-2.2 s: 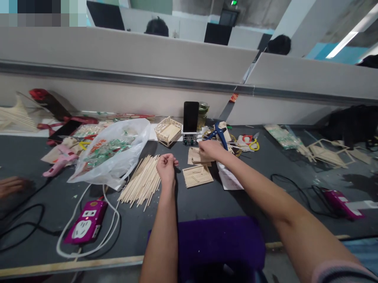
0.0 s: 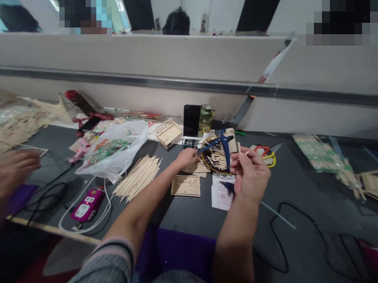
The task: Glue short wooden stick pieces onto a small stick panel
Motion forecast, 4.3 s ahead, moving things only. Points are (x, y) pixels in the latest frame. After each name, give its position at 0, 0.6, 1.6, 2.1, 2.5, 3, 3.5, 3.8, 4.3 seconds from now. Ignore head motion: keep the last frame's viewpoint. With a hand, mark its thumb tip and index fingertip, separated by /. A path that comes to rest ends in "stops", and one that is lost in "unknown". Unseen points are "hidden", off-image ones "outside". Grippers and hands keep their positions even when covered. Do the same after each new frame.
bunch of short wooden stick pieces: hidden hidden hidden hidden hidden (168, 159) (172, 164) (176, 162) (183, 172)
single short wooden stick: (239, 148) (233, 149) (238, 154) (237, 148) (240, 150) (173, 163) (184, 163) (190, 164) (201, 165)
left hand: (197, 159)/(199, 158) (210, 161)/(209, 159) (208, 159)/(208, 158) (205, 157)/(205, 161) unknown
right hand: (241, 152)/(240, 150) (233, 153)/(236, 150) (234, 153)/(235, 150) (239, 154)/(239, 150) (241, 154)/(240, 150) (179, 164)/(175, 165) (171, 174)/(169, 172) (187, 167)/(187, 162) (194, 168)/(195, 167)

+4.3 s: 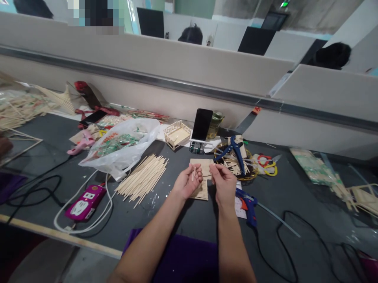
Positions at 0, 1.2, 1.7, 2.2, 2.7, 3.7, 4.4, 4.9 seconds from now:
bunch of short wooden stick pieces: (194, 172) (196, 174) (188, 166) (193, 174) (194, 171) (202, 170) (203, 171) (200, 173)
single short wooden stick: (215, 165) hidden (207, 171) (198, 171) (204, 170) (208, 171) (210, 167) (212, 164)
left hand: (194, 163)/(200, 166) (193, 162)/(205, 162) (194, 163)/(193, 166) (198, 170)/(195, 174) (197, 168)/(195, 172) (204, 169)/(203, 167) (204, 172)/(208, 169) (194, 162)/(194, 166)
right hand: (209, 167)/(208, 167) (233, 169)/(226, 176) (208, 172)/(206, 171) (200, 175)/(196, 171) (205, 172)/(203, 169) (214, 166)/(212, 169) (205, 170)/(205, 162) (212, 168)/(215, 160)

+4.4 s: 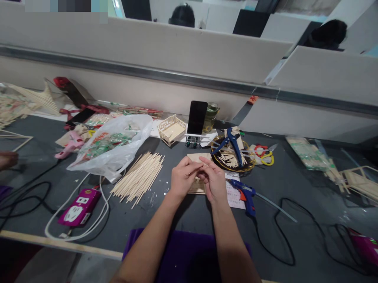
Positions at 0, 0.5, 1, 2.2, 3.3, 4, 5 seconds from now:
bunch of short wooden stick pieces: (200, 167) (197, 169) (194, 171) (181, 160) (178, 158) hidden (203, 178)
single short wooden stick: (207, 162) (208, 159) hidden (229, 159) (202, 146) hidden hidden
left hand: (200, 167)/(205, 164) (189, 158)/(190, 162) (198, 162)/(194, 172) (171, 154)/(180, 151) (169, 153)/(177, 149) (177, 155)/(179, 148) (209, 181)/(200, 157)
right hand: (202, 165)/(201, 158) (209, 163)/(211, 154) (200, 166)/(197, 166) (231, 159)/(233, 157) (200, 145)/(202, 152) (164, 134)/(162, 126) (204, 173)/(204, 176)

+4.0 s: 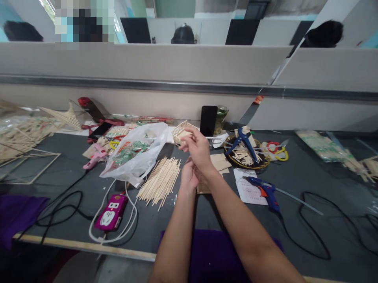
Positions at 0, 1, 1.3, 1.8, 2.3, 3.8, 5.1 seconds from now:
left hand: (195, 156)/(195, 150) (231, 177)/(217, 157) (226, 172)/(226, 176) (227, 171)/(223, 176) (231, 179)/(228, 184) (227, 176)/(225, 184) (224, 170)/(220, 176)
right hand: (185, 137)/(182, 129) (225, 170)/(224, 174) (228, 166)/(227, 171) (222, 170)/(220, 168) (227, 173)/(224, 172) (228, 168)/(225, 170) (227, 169)/(224, 170)

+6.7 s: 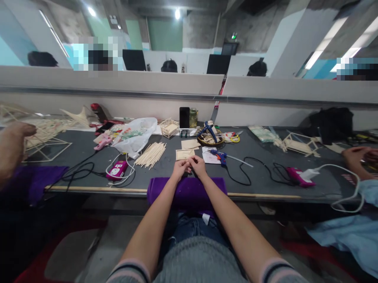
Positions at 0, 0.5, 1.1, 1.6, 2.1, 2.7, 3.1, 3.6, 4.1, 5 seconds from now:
bunch of short wooden stick pieces: hidden hidden hidden hidden hidden hidden (191, 156) (190, 153) (184, 153) (186, 160)
left hand: (194, 160)/(192, 163) (195, 160)/(193, 162) (195, 159)/(193, 161) (194, 156)/(191, 158) (194, 156)/(190, 157) (193, 155)/(192, 158) (191, 152)/(192, 157) (189, 151)/(191, 154) (184, 150)/(186, 153) (184, 161)/(186, 162)
right hand: (191, 157)/(190, 160) (193, 157)/(191, 160) (191, 157)/(190, 158) (189, 155)/(187, 157) (190, 154)/(188, 157) (193, 153)/(191, 156) (191, 153)/(192, 155) (192, 151)/(190, 153) (191, 165)/(193, 169) (193, 164)/(195, 170)

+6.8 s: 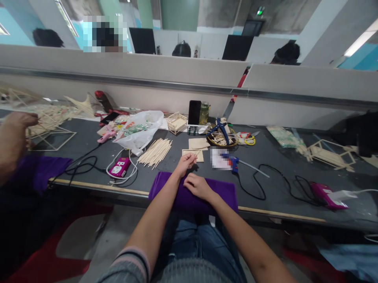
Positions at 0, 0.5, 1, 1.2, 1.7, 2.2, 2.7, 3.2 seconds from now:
right hand: (186, 181)/(187, 185) (183, 132)/(183, 133) (172, 126)/(169, 124) (201, 141)/(199, 144) (221, 152)/(218, 153) (217, 134)/(217, 132) (198, 152)/(196, 152) (197, 156)/(196, 157)

